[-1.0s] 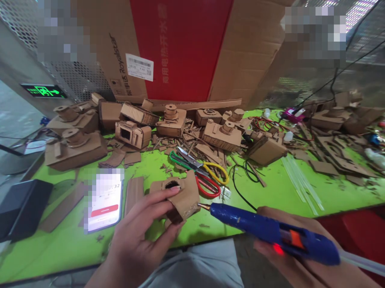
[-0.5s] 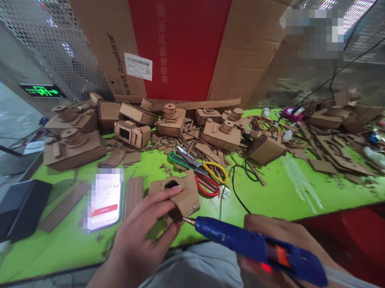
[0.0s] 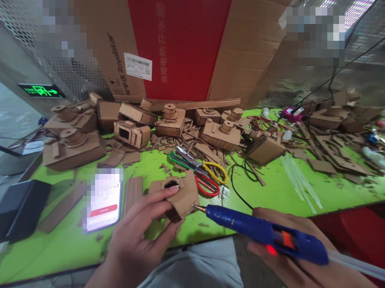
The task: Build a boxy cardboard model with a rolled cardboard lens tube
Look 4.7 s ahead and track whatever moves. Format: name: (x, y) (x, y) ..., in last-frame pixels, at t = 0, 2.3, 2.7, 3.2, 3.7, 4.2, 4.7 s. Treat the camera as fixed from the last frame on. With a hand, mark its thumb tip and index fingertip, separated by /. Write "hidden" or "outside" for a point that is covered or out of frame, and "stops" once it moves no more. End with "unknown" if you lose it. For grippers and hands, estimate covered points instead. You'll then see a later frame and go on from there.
blue hot glue gun: (266, 233) (307, 192) (286, 182) (251, 195) (250, 200) (254, 203) (254, 203)
rolled cardboard lens tube: (181, 203) (185, 201) (184, 210) (185, 209) (185, 208) (206, 231) (209, 254)
left hand: (170, 215)/(174, 208) (174, 216)/(177, 200) (178, 228)/(176, 208) (178, 222)/(179, 205) (178, 221)/(175, 203) (196, 249)/(188, 234) (185, 230)/(190, 231)
right hand: (252, 248)/(250, 226) (296, 197)/(301, 200) (285, 188)/(287, 181) (270, 207)/(255, 192) (267, 204)/(248, 193) (222, 238)/(217, 235) (233, 245)/(220, 244)

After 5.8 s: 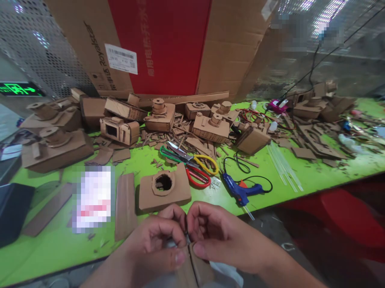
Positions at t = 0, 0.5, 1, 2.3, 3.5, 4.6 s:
rolled cardboard lens tube: (194, 266) (190, 266) (189, 211) (180, 214) (160, 188) (161, 181)
left hand: (185, 256)/(181, 258) (182, 253)/(180, 258) (173, 221)/(170, 219) (178, 223)/(175, 240) (151, 201)/(153, 188) (150, 189)/(154, 178)
right hand: (187, 269)/(195, 235) (188, 279)/(194, 254) (198, 210)/(199, 210) (190, 223)/(194, 230) (167, 198)/(163, 179) (170, 187)/(161, 173)

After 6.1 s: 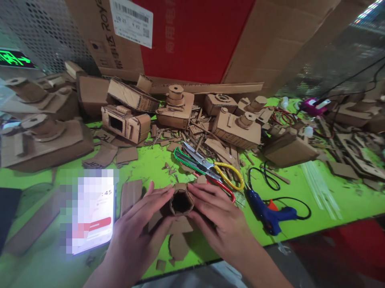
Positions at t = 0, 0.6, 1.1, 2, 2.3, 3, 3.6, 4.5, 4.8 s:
blue hot glue gun: (268, 214) (268, 214) (268, 214) (284, 220) (307, 215) (236, 222) (249, 232) (256, 246) (257, 229)
rolled cardboard lens tube: (182, 201) (182, 200) (183, 200) (182, 198) (183, 201) (182, 201) (178, 203) (180, 209) (178, 220)
left hand: (170, 212)/(175, 192) (172, 211)/(175, 191) (175, 213)/(188, 208) (176, 211)/(183, 208) (179, 213)/(185, 206) (177, 211)/(184, 212) (167, 211)/(171, 214) (167, 217)/(174, 219) (161, 227)/(166, 227)
right hand: (191, 212)/(183, 199) (191, 213)/(185, 196) (282, 215)/(268, 202) (294, 228)/(282, 211) (300, 228)/(289, 228) (244, 240)/(236, 241) (248, 250)/(239, 243) (244, 255)/(254, 258) (249, 246)/(245, 244)

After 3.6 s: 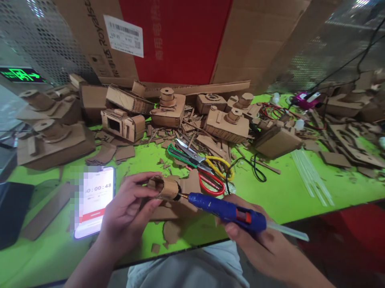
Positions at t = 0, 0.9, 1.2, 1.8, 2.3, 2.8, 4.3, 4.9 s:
blue hot glue gun: (227, 211) (230, 220) (235, 209) (241, 219) (248, 233) (246, 226) (239, 221) (227, 214)
rolled cardboard lens tube: (165, 189) (167, 193) (163, 201) (161, 207) (161, 205) (160, 210) (144, 227) (143, 220)
left hand: (156, 196)/(158, 197) (155, 200)/(160, 200) (148, 205)/(152, 206) (144, 209)/(150, 210) (145, 209)/(150, 210) (145, 215)/(151, 213) (129, 227)/(137, 219) (139, 218)/(136, 213)
right hand: (223, 223)/(219, 222) (217, 226)/(227, 229) (225, 221)/(225, 223) unknown

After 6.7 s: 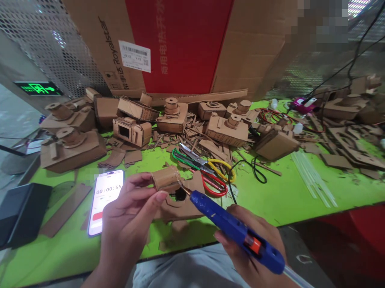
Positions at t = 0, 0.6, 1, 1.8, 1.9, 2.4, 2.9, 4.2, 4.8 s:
blue hot glue gun: (236, 231) (227, 243) (228, 241) (221, 242) (222, 242) (235, 234) (255, 235) (273, 200) (255, 212)
rolled cardboard lens tube: (167, 180) (165, 177) (165, 180) (169, 180) (168, 180) (167, 183) (165, 199) (177, 188) (180, 187)
left hand: (164, 191)/(162, 193) (160, 183)/(156, 189) (156, 182)/(157, 180) (161, 185)/(164, 179) (160, 184)/(164, 181) (158, 187)/(164, 184) (164, 198)/(169, 200) (165, 197)/(172, 193) (170, 195)/(174, 187)
right hand: (215, 229)/(225, 237) (210, 236)/(219, 242) (212, 234)/(218, 239) (205, 241)/(209, 239) (208, 239)/(212, 239) (212, 226)/(220, 229) (239, 243)/(240, 249) (262, 203)/(265, 197) (270, 220)/(253, 206)

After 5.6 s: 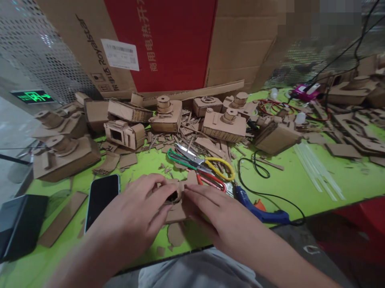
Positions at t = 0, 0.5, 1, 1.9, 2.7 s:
rolled cardboard lens tube: (173, 194) (175, 196) (174, 192) (173, 191) (162, 198)
left hand: (165, 201)/(178, 192) (166, 199)/(180, 195) (166, 201)/(180, 188) (162, 205)/(171, 182) (166, 218)/(162, 190)
right hand: (194, 211)/(181, 193) (196, 212)/(181, 196) (197, 214)/(178, 196) (193, 206)/(184, 189) (167, 204)/(156, 192)

